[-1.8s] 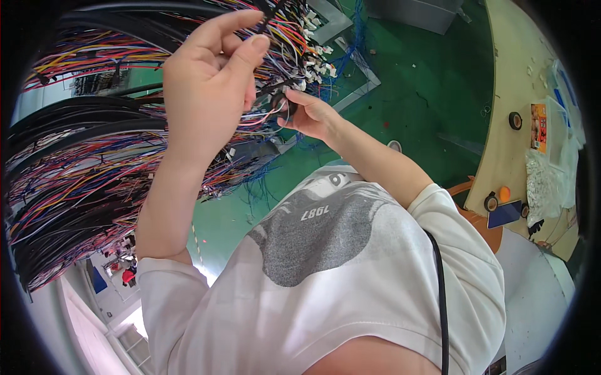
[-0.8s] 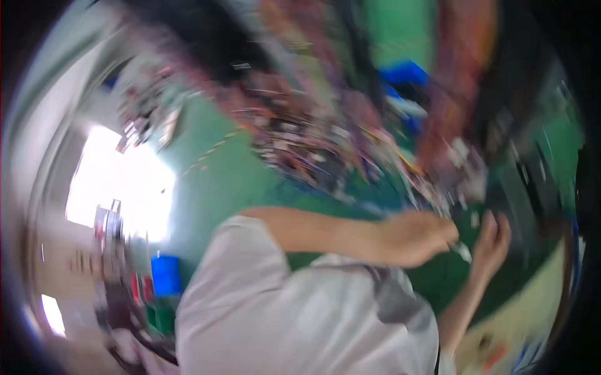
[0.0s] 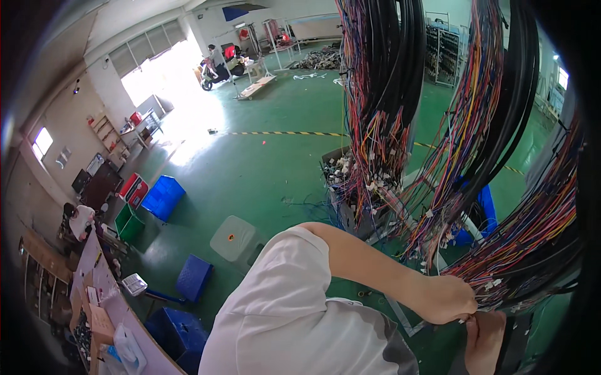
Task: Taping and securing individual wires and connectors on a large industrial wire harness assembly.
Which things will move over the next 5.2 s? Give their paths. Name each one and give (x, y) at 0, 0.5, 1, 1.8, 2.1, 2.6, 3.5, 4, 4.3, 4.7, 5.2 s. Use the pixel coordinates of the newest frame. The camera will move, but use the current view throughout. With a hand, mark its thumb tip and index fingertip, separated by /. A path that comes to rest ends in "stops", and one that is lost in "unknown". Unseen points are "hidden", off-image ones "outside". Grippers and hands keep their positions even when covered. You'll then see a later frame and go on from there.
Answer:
black electrical tape roll: hidden (474, 321) (475, 320) (478, 318) (478, 317) (478, 312) (473, 281) (471, 275) hidden hidden hidden
black-sleeved multicolor wire harness: (438, 234) (446, 233) (458, 240) (449, 232) (459, 230) (445, 225) (463, 224) (462, 218) (448, 218) (445, 209) (447, 210)
left hand: (460, 319)/(458, 313) (480, 306)/(473, 305) (484, 306)/(490, 303) (478, 304)/(483, 303) (479, 305)/(487, 302) (475, 288)/(488, 279) (469, 271)/(477, 268) (467, 274)/(472, 270) (475, 278)/(474, 276) (466, 276)/(470, 277) (456, 300)/(462, 286)
right hand: (475, 318)/(477, 318) (487, 309)/(478, 315) (496, 312)/(486, 307) (496, 312)/(483, 316) (500, 310)/(488, 310) (491, 306)/(484, 303) (471, 289)/(507, 273) (471, 280)/(502, 265) (486, 287)/(496, 274) (481, 285)/(482, 278) (473, 288)/(475, 281)

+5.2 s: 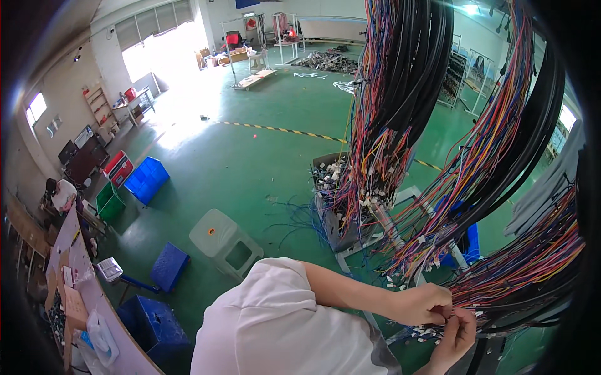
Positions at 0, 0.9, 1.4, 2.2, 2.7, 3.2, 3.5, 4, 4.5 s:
black electrical tape roll: hidden hidden hidden (457, 307) (447, 343) (484, 332) (457, 360) (484, 332) outside
black-sleeved multicolor wire harness: (441, 239) (441, 244) (441, 242) (461, 235) (467, 262) (471, 279) (484, 275) (475, 276) (482, 275)
left hand: (438, 326)/(446, 313) (453, 328)/(458, 316) (443, 330)/(447, 317) (461, 322)/(469, 310) (446, 340)/(459, 331) (487, 340)/(475, 346) (457, 364)/(474, 354) (486, 340)/(483, 345) (446, 372)/(476, 357)
right hand: (456, 316)/(458, 310) (464, 322)/(475, 312) (460, 319)/(465, 312) (474, 327)/(479, 327) (461, 340)/(470, 334) (469, 365)/(478, 364) (472, 372)/(479, 368) outside outside

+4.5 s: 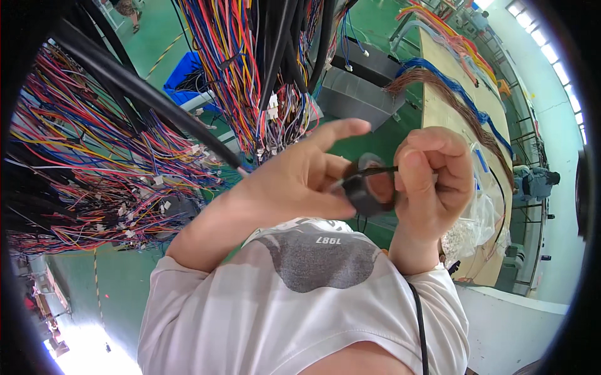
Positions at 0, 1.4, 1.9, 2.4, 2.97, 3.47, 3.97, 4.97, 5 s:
black electrical tape roll: (370, 187) (356, 175) (317, 141) (335, 174) (335, 162) (313, 151) (339, 180) (251, 134) (222, 118)
black-sleeved multicolor wire harness: (193, 128) (193, 150) (190, 146) (181, 133) (194, 116) (149, 108) (188, 151) (142, 112) (108, 65)
left hand: (358, 198)/(355, 122) (348, 193)/(354, 142) (326, 149)/(341, 128) (334, 185)/(322, 149) (262, 110)/(313, 135) (296, 139)/(294, 134) (324, 187)/(325, 178) (258, 224)/(260, 202) (204, 210)/(202, 186)
right hand: (410, 156)/(415, 135) (405, 147)/(411, 126) (400, 138)/(403, 122) (385, 122)/(385, 103) (378, 102)/(380, 90) (349, 129)/(332, 100) (332, 180)/(330, 174) (247, 148)/(240, 134) (217, 126)/(215, 111)

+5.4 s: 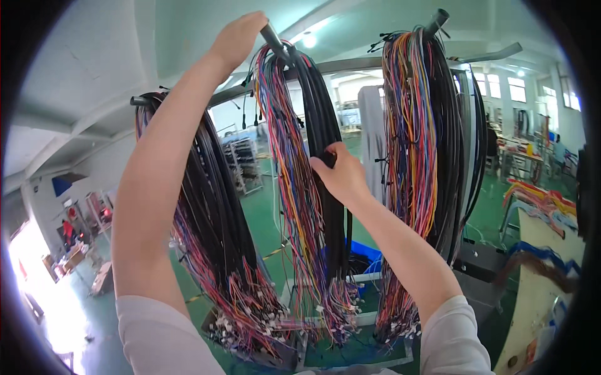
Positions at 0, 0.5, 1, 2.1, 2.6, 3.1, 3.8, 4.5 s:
black electrical tape roll: (328, 158) (354, 56) (396, 222) (311, 320) outside outside (383, 312) (434, 346)
black-sleeved multicolor wire harness: (282, 56) (318, 26) (179, 155) hidden hidden hidden hidden hidden
black-sleeved multicolor wire harness: hidden hidden hidden hidden hidden hidden (315, 286) (387, 299)
left hand: (258, 17)/(253, 14) outside (103, 142)/(105, 145) (287, 169)/(281, 149) (354, 192)/(318, 166) (343, 239)/(342, 235) (331, 304)/(325, 282) (412, 350)/(412, 340)
right hand: (317, 161)/(333, 153) (335, 58)/(351, 50) (377, 243)/(392, 213) (308, 317)/(308, 315) outside (409, 371)/(407, 371) (371, 317)/(376, 308) (450, 332)/(433, 341)

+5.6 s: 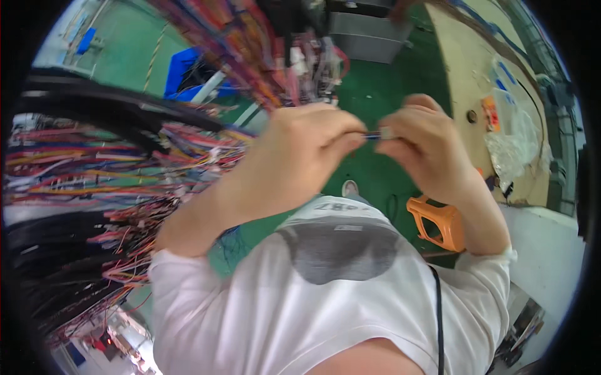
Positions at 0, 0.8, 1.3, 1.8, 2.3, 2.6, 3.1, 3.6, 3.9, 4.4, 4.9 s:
black electrical tape roll: hidden (451, 123) (441, 94) (434, 89) (440, 85) (448, 90) (456, 106) (468, 103) (451, 88) (436, 112) (443, 125)
black-sleeved multicolor wire harness: (193, 117) (328, 108) (311, 93) (311, 92) (339, 79) (356, 69) (377, 103) (368, 80) (356, 63) (297, 79) (285, 84)
left hand: (359, 142)/(359, 134) (434, 126)/(446, 97) (420, 87)/(416, 65) (413, 81)/(419, 62) (429, 80)/(425, 68) (440, 85)/(435, 72) (445, 92)/(437, 85) (433, 80)/(432, 72) (427, 77)/(431, 68) (421, 99)/(418, 93) (435, 123)/(429, 107)
right hand: (383, 150)/(386, 131) (464, 103)/(443, 102) (455, 84)/(437, 73) (441, 92)/(450, 38) (444, 86)/(454, 39) (443, 102)/(456, 50) (467, 114)/(461, 61) (479, 119)/(475, 60) (459, 104)/(459, 49) (438, 95)/(431, 73) (447, 100)/(435, 80)

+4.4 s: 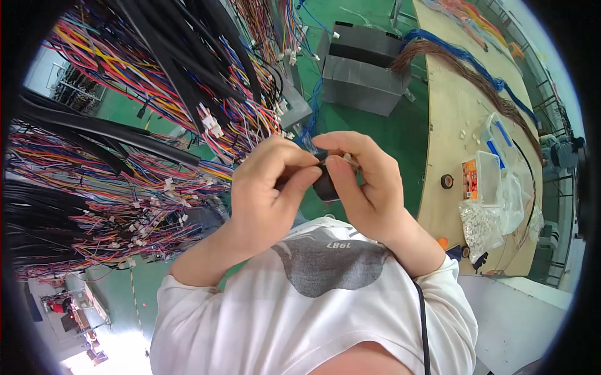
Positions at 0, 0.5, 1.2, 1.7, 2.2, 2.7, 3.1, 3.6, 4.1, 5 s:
black electrical tape roll: (326, 184) (335, 197) (309, 154) (329, 174) (310, 150) (324, 224) (320, 201) (238, 157) (314, 149) (323, 191)
black-sleeved multicolor wire harness: (174, 154) (173, 154) (173, 185) (166, 150) (167, 178) (170, 180) (167, 167) (152, 192) (165, 168) (176, 162)
left hand: (312, 168)/(307, 162) (331, 194)/(319, 177) (314, 159)/(329, 160) (330, 189)/(319, 179) (335, 192)/(328, 135) (327, 216)/(319, 200) (323, 210)/(316, 168) (280, 210)/(300, 156) (326, 195)/(321, 130) (330, 187)/(321, 172)
right hand: (337, 164)/(324, 140) (346, 170)/(333, 147) (349, 176)/(343, 143) (342, 166)/(339, 150) (338, 170)/(332, 154) (349, 179)/(351, 153) (328, 190)/(327, 171) (352, 181)/(352, 150) (344, 174)/(340, 147) (381, 201)/(366, 124)

